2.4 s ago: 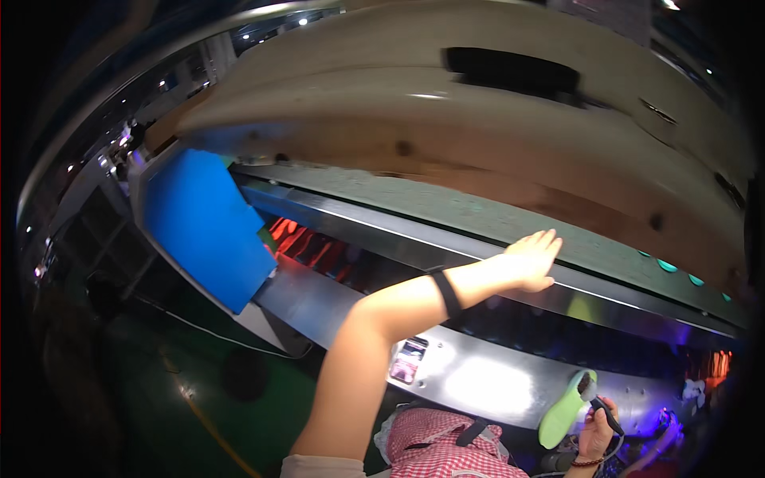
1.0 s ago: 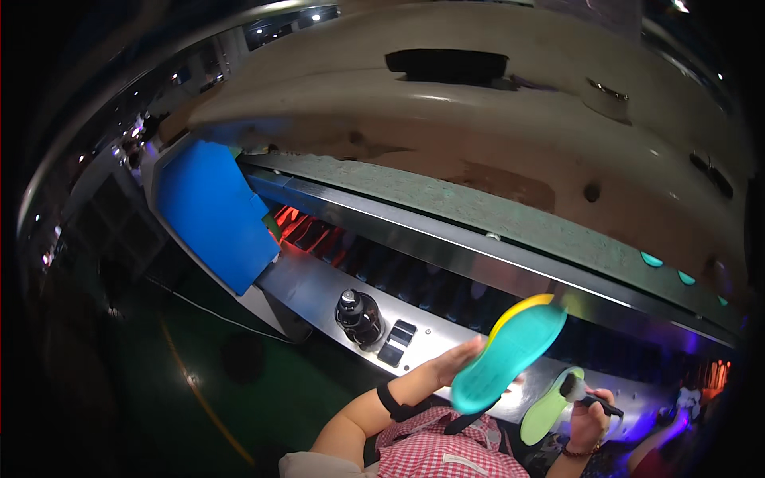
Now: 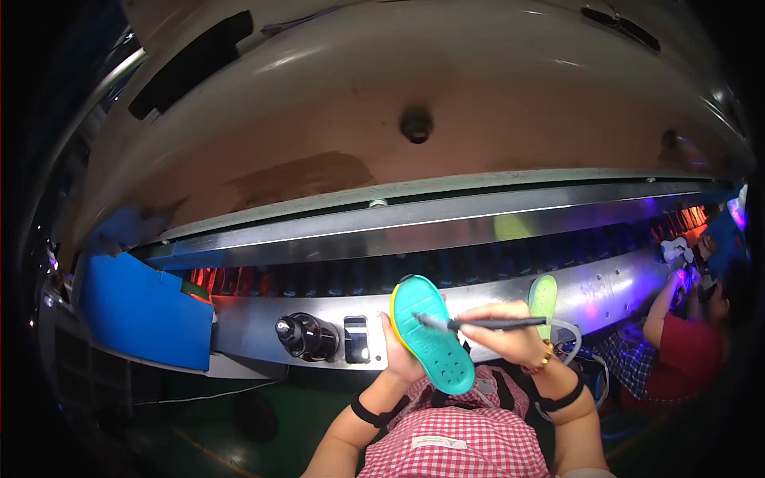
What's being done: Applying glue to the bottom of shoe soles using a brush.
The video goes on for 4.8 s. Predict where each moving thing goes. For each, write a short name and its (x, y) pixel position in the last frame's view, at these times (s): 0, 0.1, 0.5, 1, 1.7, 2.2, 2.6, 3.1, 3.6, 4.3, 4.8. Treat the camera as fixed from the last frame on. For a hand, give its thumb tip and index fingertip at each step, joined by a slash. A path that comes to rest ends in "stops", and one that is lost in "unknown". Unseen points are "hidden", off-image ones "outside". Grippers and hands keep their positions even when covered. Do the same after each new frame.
black-handled glue brush: (476, 324) (466, 331) (483, 367) (492, 358) (494, 358) (509, 363) (506, 364) (469, 352) (485, 371) (481, 360) (473, 363)
teal and yellow shoe sole: (430, 335) (437, 334) (410, 316) (396, 306) (470, 314) (462, 339) (444, 337) (431, 321) (418, 317) (417, 287) (413, 277)
left hand: (382, 310)/(431, 291) (391, 305)/(438, 288) (359, 301)/(423, 280) (330, 300)/(402, 271) (432, 314)/(457, 310) (428, 338)/(449, 332) (405, 338)/(430, 329) (388, 301)/(446, 294) (360, 301)/(419, 274) (386, 304)/(415, 274) (370, 292)/(416, 271)
right hand: (466, 333)/(462, 319) (456, 342)/(449, 327) (476, 381)/(466, 370) (484, 372)/(474, 360) (488, 373)/(477, 359) (507, 378)/(494, 371) (503, 376)/(496, 366) (464, 357)/(464, 350) (470, 374)/(465, 362) (475, 371)/(469, 357) (467, 375)/(460, 363)

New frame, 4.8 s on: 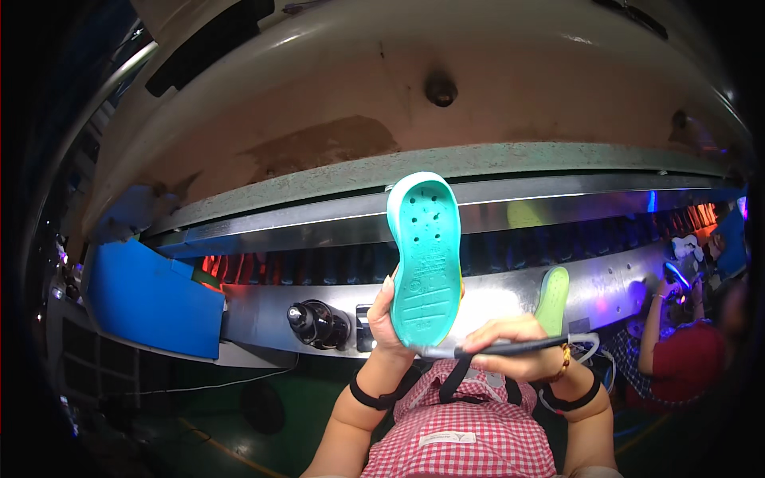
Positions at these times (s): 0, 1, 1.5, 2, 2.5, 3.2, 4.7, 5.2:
black-handled glue brush: (485, 350) (512, 345) (493, 342) (551, 318) (569, 327) (585, 303) (501, 325) (512, 340)
teal and yellow shoe sole: (426, 263) (465, 323) (440, 317) hidden hidden hidden hidden hidden
teal and yellow shoe sole: (543, 130) (543, 130) (543, 130) hidden hidden (445, 212) (452, 315) (420, 293)
left hand: (382, 277)/(429, 257) (450, 309)/(472, 313) (420, 313)/(446, 310) (180, 221)/(198, 197) (481, 143)/(457, 130) (418, 250)/(423, 230) (398, 295)/(452, 283) (348, 300)/(426, 265)
right hand: (479, 362)/(471, 350) (512, 362)/(498, 345) (493, 349)/(487, 341) (558, 317)/(550, 307) (571, 334)/(570, 320) (584, 311)/(583, 294) (490, 336)/(486, 321) (501, 352)/(498, 336)

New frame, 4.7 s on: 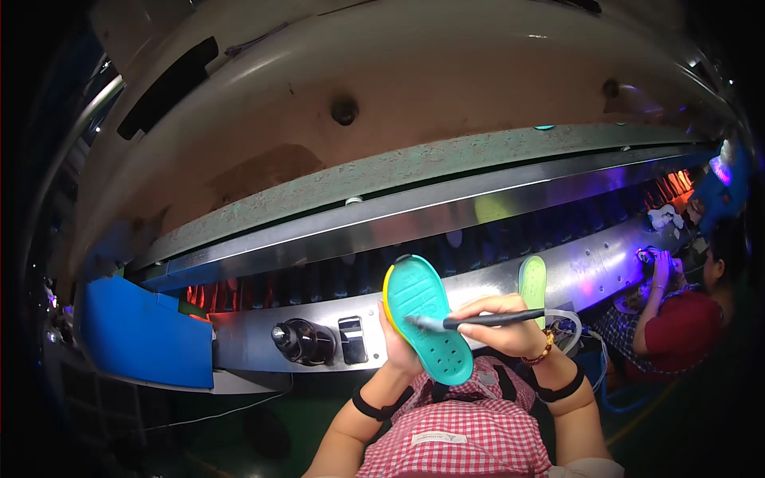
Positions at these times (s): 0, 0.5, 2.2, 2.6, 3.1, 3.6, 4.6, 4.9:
black-handled glue brush: (472, 321) (485, 334) (503, 343) (484, 340) (476, 342) (483, 361) (476, 345) (464, 353)
teal and yellow shoe sole: (426, 318) (385, 299) (439, 338) (424, 331) (418, 329) (399, 313) (394, 282) (389, 276)
left hand: (372, 305)/(423, 287) (321, 314)/(391, 272) (399, 334)/(425, 323) (376, 302)/(437, 293) (366, 307)/(420, 283) (349, 307)/(404, 276) (366, 298)/(398, 268) (351, 294)/(398, 266)
right hand: (463, 333)/(457, 319) (476, 348)/(470, 332) (499, 360)/(487, 350) (480, 348)/(473, 335) (466, 359)/(460, 346) (479, 375)/(470, 362) (464, 358)/(450, 345) (462, 368)/(451, 355)

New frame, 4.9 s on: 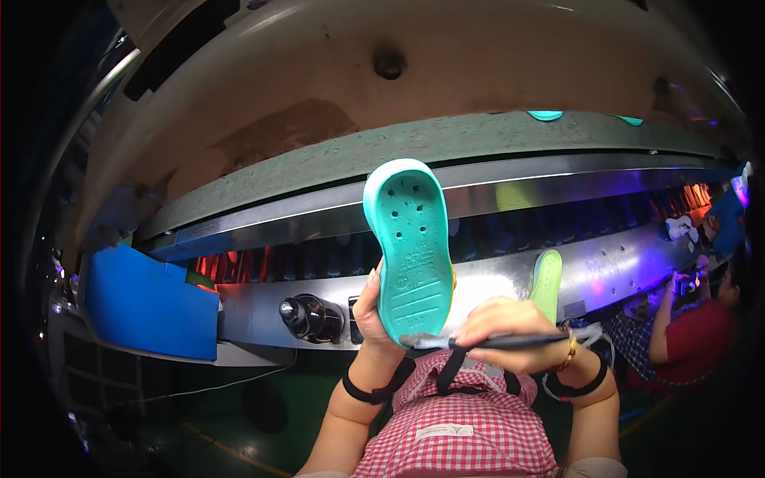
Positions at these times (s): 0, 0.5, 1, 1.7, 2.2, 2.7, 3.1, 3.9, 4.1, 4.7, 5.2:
black-handled glue brush: (480, 342) (491, 366) (488, 347) (496, 290) (480, 266) (460, 306) (488, 308) (556, 317) (552, 295) (512, 298) (454, 298)
teal and yellow shoe sole: (410, 255) (462, 296) (457, 314) (448, 300) (421, 304) (304, 283) hidden hidden hidden hidden hidden
teal and yellow shoe sole: (504, 109) (504, 109) (504, 109) hidden hidden hidden hidden hidden (462, 156) (452, 310) (444, 303)
left hand: (367, 271)/(418, 246) (431, 285)/(462, 284) (448, 297)/(465, 298) (422, 296)/(450, 295) (399, 301)/(423, 294) (272, 294)/(309, 281) (176, 197)/(190, 180) (459, 160)/(450, 147) (386, 186)/(374, 172) (400, 303)/(455, 286) (408, 291)/(445, 277)
right hand: (476, 357)/(466, 343) (500, 379)/(476, 377) (517, 353)/(493, 353) (493, 293)/(485, 286) (473, 267)/(470, 259) (471, 307)/(460, 302) (497, 306)/(490, 298) (551, 322)/(553, 308) (547, 301)/(545, 286) (512, 303)/(502, 291) (448, 301)/(445, 289)

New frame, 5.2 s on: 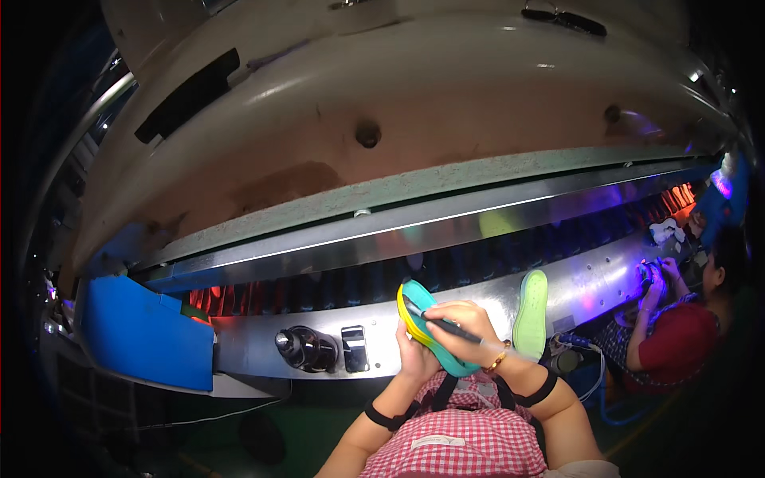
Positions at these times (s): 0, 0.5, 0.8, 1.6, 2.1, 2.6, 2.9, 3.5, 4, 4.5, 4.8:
black-handled glue brush: (442, 323) (456, 336) (456, 352) (472, 348) (469, 379) (478, 382) (485, 374) (474, 346) (459, 345) (469, 365) (457, 352)
teal and yellow shoe sole: (433, 329) (429, 337) (414, 330) (380, 311) (445, 320) (447, 355) (433, 345) (413, 340) (405, 334) (378, 321) (384, 300)
left hand: (399, 320)/(433, 304) (379, 319)/(425, 300) (364, 315)/(422, 302) (327, 322)/(389, 281) (404, 335)/(433, 323) (428, 348)/(446, 342) (398, 341)/(423, 336) (369, 309)/(431, 303) (350, 317)/(412, 292) (315, 317)/(380, 285) (345, 325)/(384, 288)
right hand: (436, 326)/(433, 315) (445, 344)/(439, 333) (450, 362)/(440, 351) (469, 358)/(460, 346) (466, 389)/(453, 380) (482, 391)/(463, 389) (487, 384)/(471, 378) (467, 356)/(460, 343) (449, 360)/(442, 346) (466, 380)/(455, 370) (454, 360)/(447, 349)

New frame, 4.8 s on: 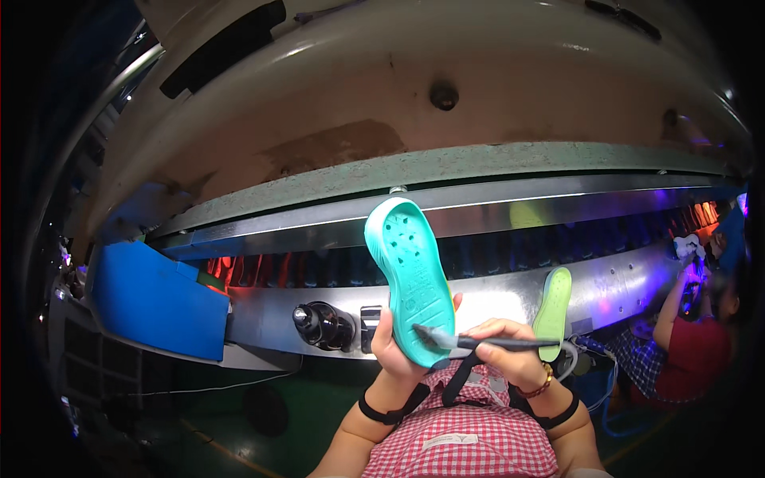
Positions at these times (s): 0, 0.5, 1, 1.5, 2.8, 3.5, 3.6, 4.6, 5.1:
black-handled glue brush: (483, 343) (487, 335) (490, 359) (498, 367) (493, 332) (515, 300) (497, 304) (548, 322) (562, 322)
teal and yellow shoe sole: (414, 282) (416, 272) (458, 290) (466, 330) (462, 310) (454, 319) (455, 315) hidden hidden
teal and yellow shoe sole: (505, 144) (505, 144) (505, 144) (505, 144) (505, 144) (505, 144) (505, 144) (461, 164) (440, 175)
left hand: (370, 305)/(415, 270) (381, 297)/(417, 268) (409, 285)/(451, 285) (448, 315)/(467, 318) (432, 304)/(463, 306) (431, 315)/(458, 314) (434, 312)/(456, 310) (320, 138)/(343, 132) (453, 186)/(440, 178)
right hand: (479, 352)/(473, 339) (479, 346)/(471, 332) (486, 372)/(475, 360) (515, 373)/(487, 373) (492, 339)/(483, 326) (508, 306)/(504, 296) (492, 308)/(492, 295) (555, 323)/(548, 312) (566, 328)/(566, 314)

